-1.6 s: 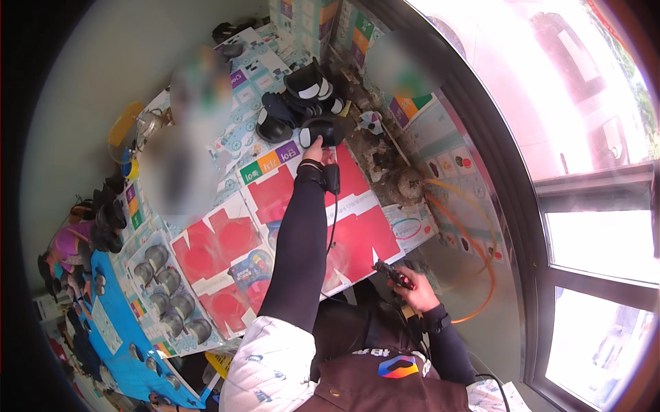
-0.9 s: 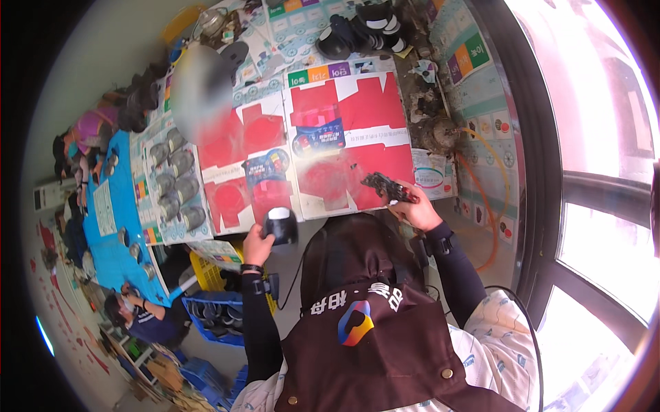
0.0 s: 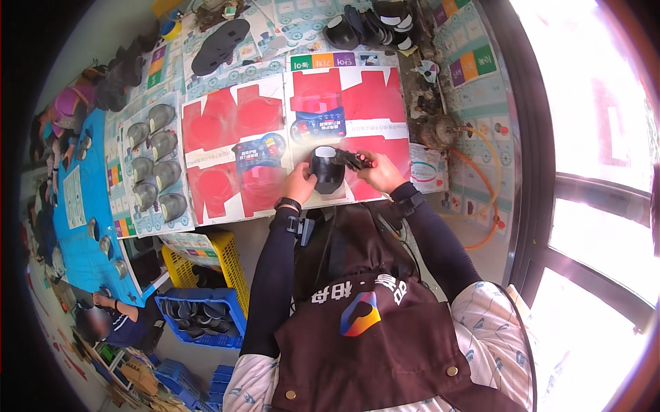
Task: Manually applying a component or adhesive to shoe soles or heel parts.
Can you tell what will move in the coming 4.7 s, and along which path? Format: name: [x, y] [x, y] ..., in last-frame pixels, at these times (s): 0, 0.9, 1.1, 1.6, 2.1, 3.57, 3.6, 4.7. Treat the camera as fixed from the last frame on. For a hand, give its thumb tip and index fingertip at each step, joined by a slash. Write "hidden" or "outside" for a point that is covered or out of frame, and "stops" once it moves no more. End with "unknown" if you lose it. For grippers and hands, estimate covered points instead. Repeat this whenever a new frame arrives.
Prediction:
adhesive spray gun: [353, 160] [357, 158] [362, 158] [364, 170] [354, 160] [354, 161] [351, 163] [341, 178]
left hand: [313, 175]/[305, 165] [320, 174]/[315, 168] [320, 172]/[316, 166] [319, 171]/[316, 164] [302, 172]/[298, 165] [275, 166]/[276, 162] [279, 165]/[279, 161] [297, 165]/[300, 163]
right hand: [362, 174]/[359, 164] [366, 172]/[364, 163] [371, 171]/[371, 163] [373, 182]/[372, 174] [360, 175]/[359, 164] [356, 179]/[353, 169] [357, 178]/[353, 167] [349, 189]/[343, 179]

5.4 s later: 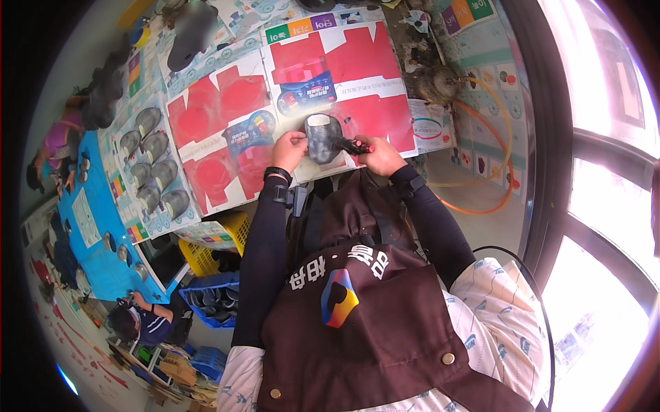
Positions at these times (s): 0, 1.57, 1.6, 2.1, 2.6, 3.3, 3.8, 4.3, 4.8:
black shoe piece with white patch: [323, 138] [294, 153] [283, 162] [169, 252] [158, 222] stops
adhesive spray gun: [352, 146] [401, 117] [399, 117] [396, 133] stops
left hand: [305, 139]/[303, 137] [283, 160]/[281, 162] [273, 168]/[273, 169] [178, 263]/[177, 258] [168, 232]/[169, 227] [188, 225]/[190, 218] [182, 218]/[183, 219] [178, 215]/[179, 212] [180, 214]/[180, 209]
right hand: [360, 158]/[355, 150] [401, 131]/[405, 109] [401, 129]/[407, 108] [293, 140]/[283, 120] [228, 192]/[226, 180] [226, 188]/[227, 178] [236, 174]/[240, 166] [249, 166]/[252, 160] [257, 161]/[259, 155]

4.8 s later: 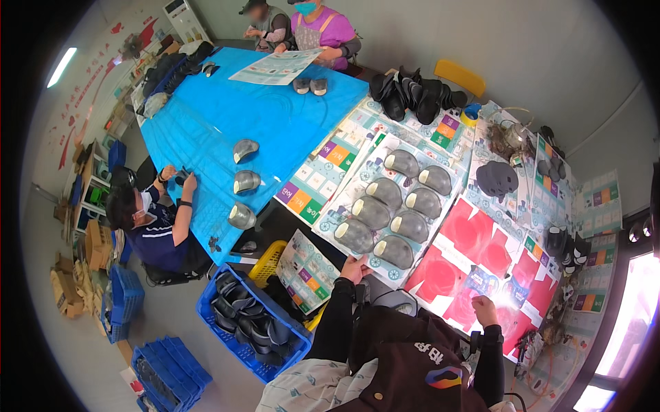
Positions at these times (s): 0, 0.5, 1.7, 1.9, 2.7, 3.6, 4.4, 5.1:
black shoe piece with white patch: [354, 236] [354, 236] [284, 212] [265, 187] [223, 122] [235, 117] stops
printed cardboard sheet with shoe pieces: [393, 207] [393, 207] [312, 160] [285, 133] [230, 93] [239, 100] stops
printed cardboard sheet with fruit pictures: [275, 67] [275, 67] [275, 67] [275, 67] [275, 67] [275, 67] [275, 67] [386, 227]
left hand: [365, 255]/[365, 250] [364, 256]/[364, 252] [307, 228]/[303, 221] [290, 202]/[285, 196] [244, 131]/[239, 129] [252, 125]/[245, 125] [279, 125]/[278, 124] [339, 242]/[341, 235]
right hand: [474, 302]/[473, 299] [476, 308]/[476, 304] [422, 302]/[417, 293] [381, 301]/[375, 292] [363, 293]/[361, 290] [363, 280]/[364, 273] [368, 276]/[366, 278] [381, 312]/[391, 322]

